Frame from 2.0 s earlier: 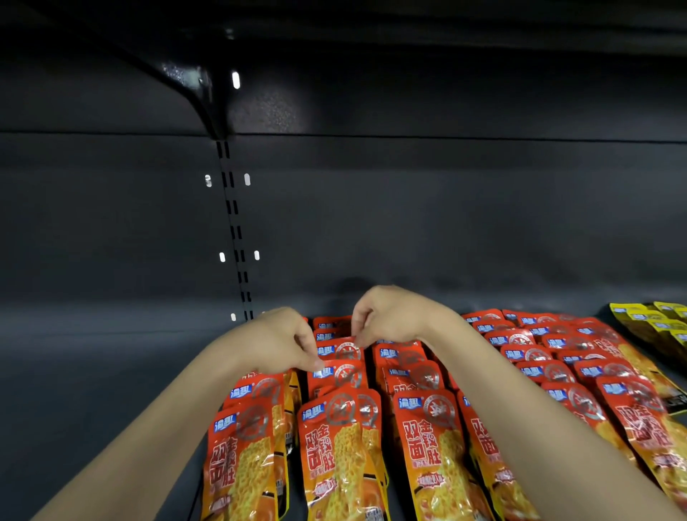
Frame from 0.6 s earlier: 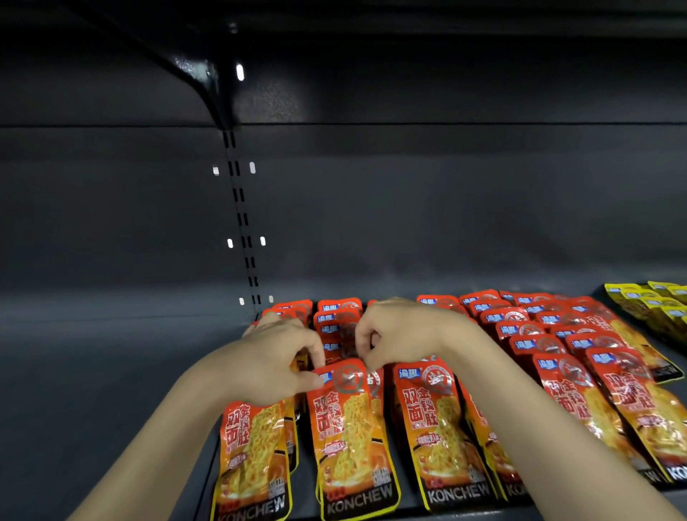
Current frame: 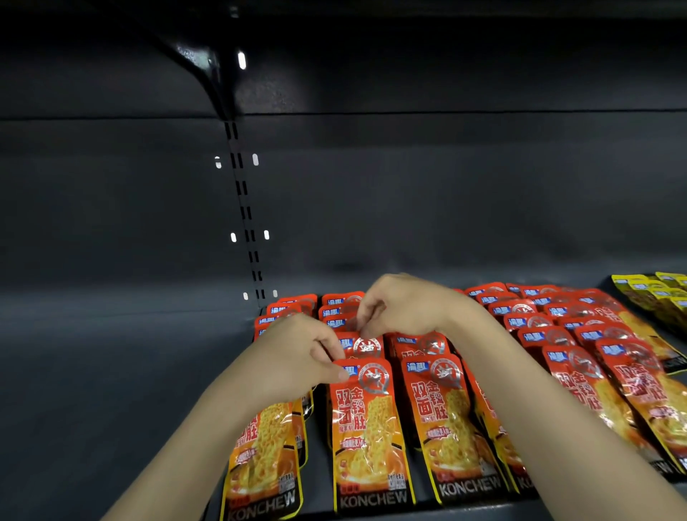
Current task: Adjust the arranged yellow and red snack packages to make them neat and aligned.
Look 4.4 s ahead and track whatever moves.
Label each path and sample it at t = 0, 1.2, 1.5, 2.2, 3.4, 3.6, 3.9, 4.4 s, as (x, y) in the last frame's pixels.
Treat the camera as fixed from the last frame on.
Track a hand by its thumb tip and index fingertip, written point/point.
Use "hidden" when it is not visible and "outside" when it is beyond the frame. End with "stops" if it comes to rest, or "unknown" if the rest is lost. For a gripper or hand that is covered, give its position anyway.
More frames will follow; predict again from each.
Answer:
red and yellow snack packet: (340, 324) (341, 326) (345, 331) (350, 335) stops
left hand: (352, 371)/(348, 358) (334, 333)/(336, 331) (342, 332)/(342, 334) (337, 315)/(334, 318) (271, 298)/(272, 310) (280, 297)/(275, 311) (283, 307)/(282, 309) (281, 307)/(280, 308)
right hand: (358, 332)/(351, 331) (355, 338)/(349, 338) (357, 340)/(350, 340) (355, 313)/(344, 316) (320, 287)/(319, 293) (317, 285)/(313, 287) (315, 280)/(312, 283) (283, 315)/(286, 308)

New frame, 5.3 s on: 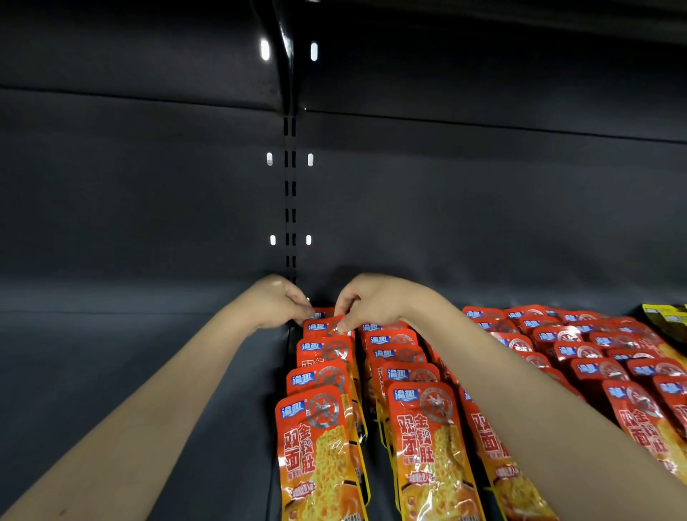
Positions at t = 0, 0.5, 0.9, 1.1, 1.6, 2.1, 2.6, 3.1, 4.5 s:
red and yellow snack packet: (318, 377) (318, 377) (318, 377) (318, 377) (317, 376) (325, 373) (336, 371) stops
red and yellow snack packet: (324, 349) (324, 349) (324, 349) (324, 349) (323, 349) (331, 343) (338, 341) (339, 345) (338, 347)
left hand: (319, 312)/(316, 316) (319, 309)/(317, 313) (320, 310)/(319, 312) (322, 306)/(319, 309) (305, 352)/(287, 373) (315, 359)/(308, 371) (322, 353)/(316, 366) (326, 358)/(321, 371) (277, 364)/(279, 361)
right hand: (335, 326)/(333, 320) (338, 327)/(338, 319) (336, 329)/(338, 323) (336, 328)/(341, 323) (330, 344)/(339, 338) (348, 336)/(340, 329) (357, 334)/(350, 324) (353, 339)/(352, 330) (353, 312)/(351, 318)

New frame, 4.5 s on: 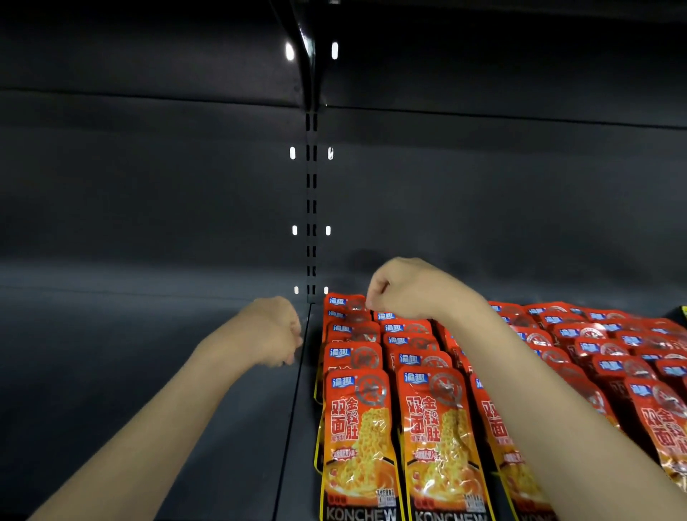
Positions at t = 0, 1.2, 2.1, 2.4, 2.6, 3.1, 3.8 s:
red and yellow snack packet: (360, 445) (360, 445) (360, 445) (360, 445) (360, 445) (365, 461) (358, 456)
red and yellow snack packet: (353, 332) (351, 332) (349, 332) (349, 332) (339, 332) stops
left hand: (296, 345)/(297, 344) (327, 371)/(320, 350) (331, 370)/(323, 355) (324, 373)/(320, 360) (318, 380)/(318, 369) (316, 400)/(313, 368) (321, 402)/(319, 365)
right hand: (369, 300)/(366, 306) (352, 324)/(352, 321) (346, 326)/(355, 317) (348, 319)/(360, 313) (352, 334)/(361, 328) (348, 382)/(356, 368) (343, 369)/(347, 362)

